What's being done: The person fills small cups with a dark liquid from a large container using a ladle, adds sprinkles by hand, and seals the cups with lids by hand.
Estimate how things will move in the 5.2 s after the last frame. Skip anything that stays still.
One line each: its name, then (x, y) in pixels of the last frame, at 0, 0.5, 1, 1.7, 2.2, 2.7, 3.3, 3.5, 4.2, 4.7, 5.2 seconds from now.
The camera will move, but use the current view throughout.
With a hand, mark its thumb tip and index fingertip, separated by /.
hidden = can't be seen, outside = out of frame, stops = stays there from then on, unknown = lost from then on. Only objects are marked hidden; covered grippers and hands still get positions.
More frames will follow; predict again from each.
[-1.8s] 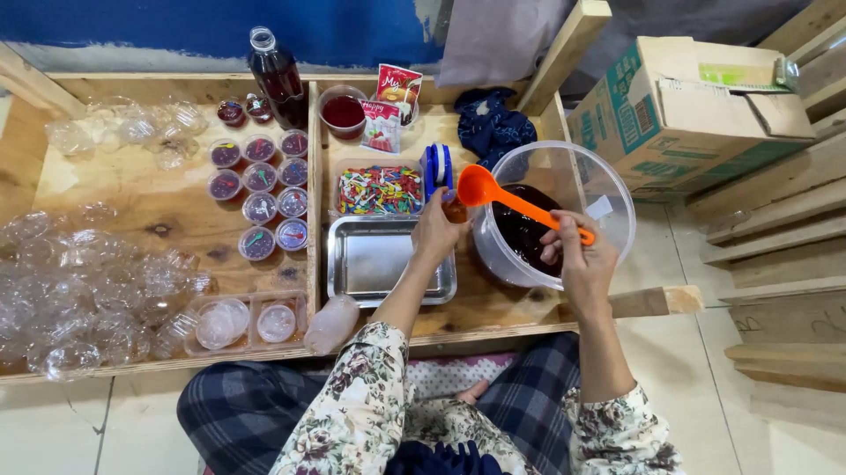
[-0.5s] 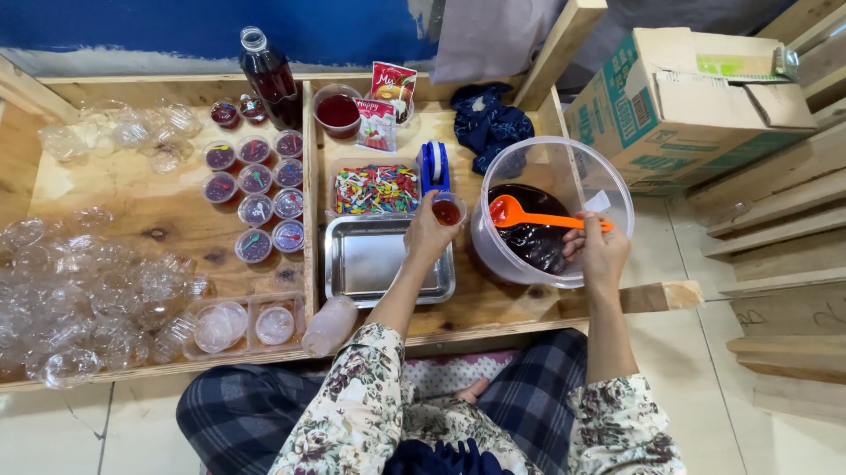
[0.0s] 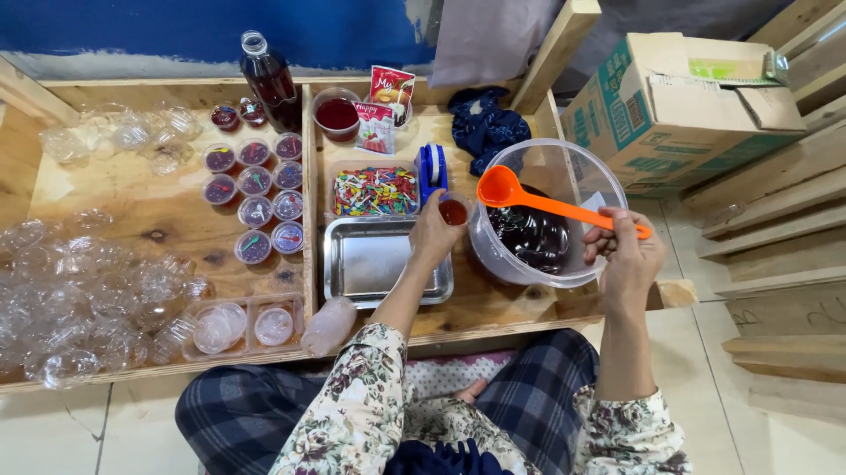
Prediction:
orange plastic ladle: (549, 205) (494, 221) (556, 208) (549, 220) (484, 225) (399, 245) (414, 253) (410, 252) (393, 274) stops
small clear plastic cup: (453, 211) (452, 210) (450, 211) (440, 217) (426, 220) (395, 226) (387, 240) (388, 240) (376, 248) stops
left hand: (468, 223)/(444, 189) (467, 223)/(441, 188) (465, 228)/(440, 192) (456, 232)/(429, 197) (443, 236)/(416, 203) (413, 241)/(386, 213) (405, 253)/(378, 228) (403, 254)/(376, 228) (353, 241)/(341, 218) (249, 287)/(254, 276) (286, 315)/(278, 311)
right hand: (623, 212)/(607, 210) (528, 254)/(520, 245) (616, 223)/(601, 220) (619, 222)/(604, 220) (547, 231)/(532, 229) (430, 284)/(422, 275) (436, 298)/(427, 285) (428, 306)/(420, 290) (399, 285)/(397, 269) (275, 291)/(269, 288) (283, 295)/(293, 289)

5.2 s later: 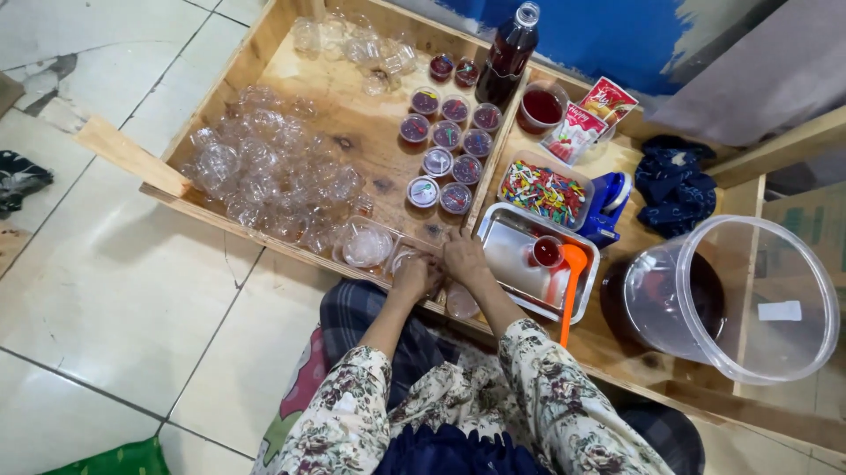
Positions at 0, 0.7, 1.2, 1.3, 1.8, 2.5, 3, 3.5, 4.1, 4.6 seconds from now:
small clear plastic cup: (547, 252) (547, 252) (549, 256) (547, 255) (542, 258) (545, 262) (562, 254) (579, 254) stops
clear round cup lid: hidden (555, 250) (550, 252) (548, 251) (542, 254) (546, 258) (563, 251) (580, 252) (582, 248) (575, 249)
left hand: (444, 273)/(435, 265) (502, 246)/(514, 231) (542, 262)/(543, 237) (539, 263)/(540, 237) (529, 267)/(532, 238) (529, 270)/(535, 246) (567, 231)/(554, 235) (584, 231)/(572, 242) (586, 224)/(569, 235) (587, 235)/(558, 254)
right hand: (443, 253)/(451, 251) (574, 255)/(576, 244) (558, 256)/(561, 247) (557, 256)/(558, 247) (558, 259)/(556, 252) (546, 259)/(552, 254) (572, 254)/(576, 250) (602, 229)/(581, 249) (607, 233)/(578, 251) (592, 228)/(579, 250)

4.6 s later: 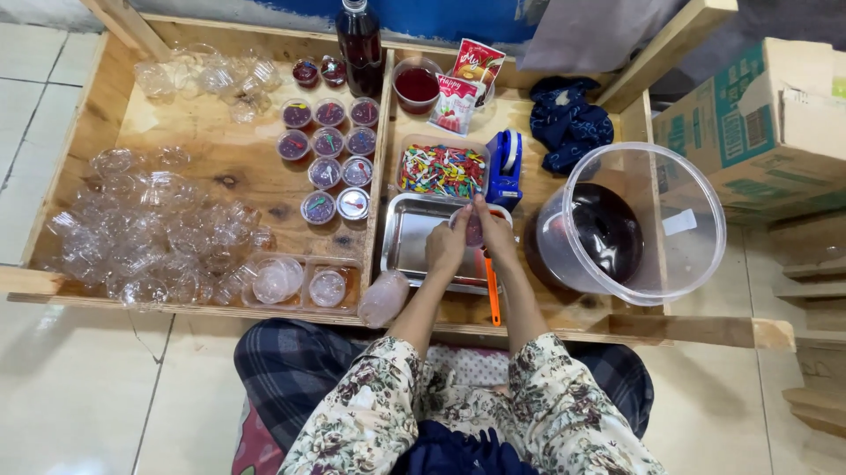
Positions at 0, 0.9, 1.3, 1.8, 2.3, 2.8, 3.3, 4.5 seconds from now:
small clear plastic cup: (471, 226) (469, 232) (468, 226) (472, 225) (442, 209) (424, 201) (426, 204) (346, 213)
clear round cup lid: (469, 223) (468, 228) (468, 223) (471, 222) (442, 205) (424, 196) (426, 200) (343, 211)
left hand: (469, 208)/(457, 233) (469, 211)/(455, 235) (475, 212)/(457, 222) (471, 211)/(458, 230) (438, 195)/(430, 215) (419, 188)/(418, 210) (422, 191)/(420, 212) (350, 199)/(345, 202)
right hand: (477, 199)/(478, 221) (476, 206)/(471, 231) (492, 200)/(481, 218) (488, 197)/(480, 216) (468, 191)/(468, 196) (450, 203)/(445, 202) (459, 201)/(454, 197) (365, 207)/(361, 193)

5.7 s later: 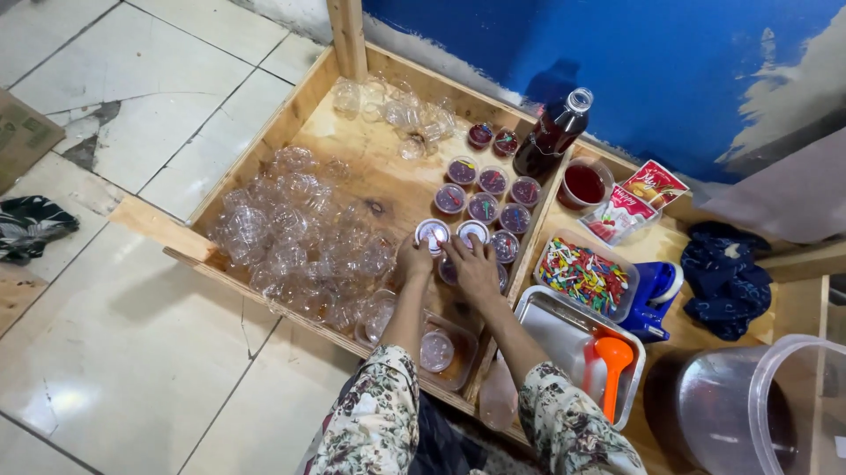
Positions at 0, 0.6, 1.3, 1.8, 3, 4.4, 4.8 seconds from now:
orange plastic ladle: (613, 373) (613, 373) (613, 373) (613, 373) (613, 373) (672, 465) outside
small clear plastic cup: hidden hidden hidden hidden (597, 406) (679, 380) (671, 374)
left hand: (424, 238)/(420, 232) (429, 236)/(424, 227) (436, 235)/(424, 217) (494, 294)/(497, 282) (547, 353)/(534, 338) (696, 417)/(663, 349) (689, 409)/(656, 345)
right hand: (458, 260)/(443, 243) (464, 252)/(450, 234) (462, 257)/(466, 233) (516, 299)/(507, 267) (625, 408)/(610, 389) outside outside

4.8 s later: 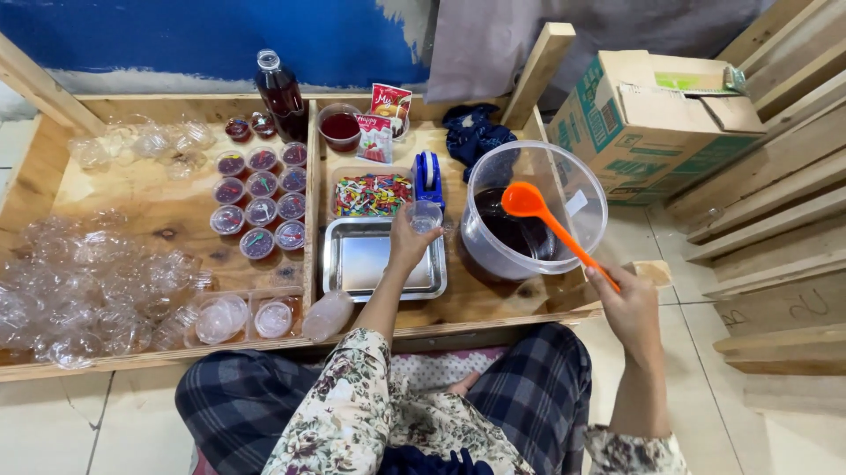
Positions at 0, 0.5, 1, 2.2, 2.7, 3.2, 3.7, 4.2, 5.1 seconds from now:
orange plastic ladle: (553, 226) (506, 232) (514, 202) (505, 238) (528, 230) (491, 223) (491, 222) (490, 221) (514, 215)
right hand: (589, 275)/(588, 265) (514, 232)/(518, 232) (529, 210)/(528, 214) (510, 237)/(515, 237) (540, 227)/(543, 229) (500, 217)/(504, 216) (545, 226)/(545, 230) (498, 215)/(504, 219) (526, 215)/(528, 216)

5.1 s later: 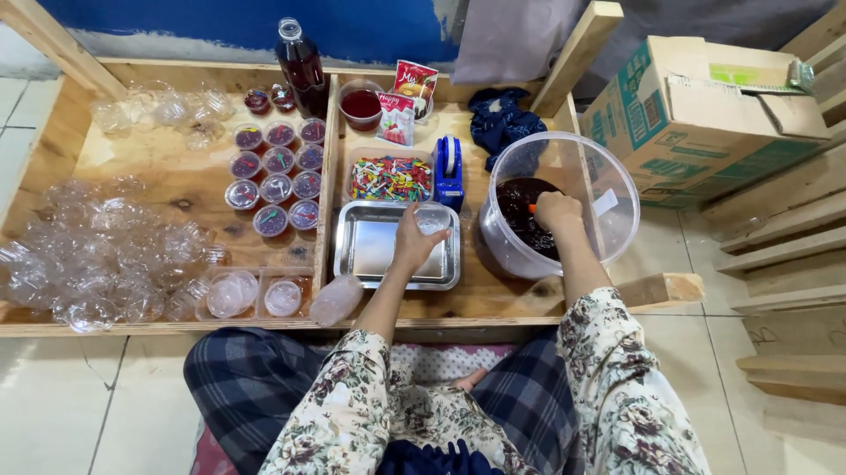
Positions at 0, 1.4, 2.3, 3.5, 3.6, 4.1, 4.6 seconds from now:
orange plastic ladle: (533, 208) (515, 210) (528, 241) (521, 203) (533, 200) (539, 246) hidden
right hand: (546, 211)/(548, 212) (531, 216)/(529, 212) (541, 236)/(535, 237) (537, 201)/(535, 199) (549, 200)/(545, 200) (542, 222)/(541, 230) (554, 203)/(551, 209)

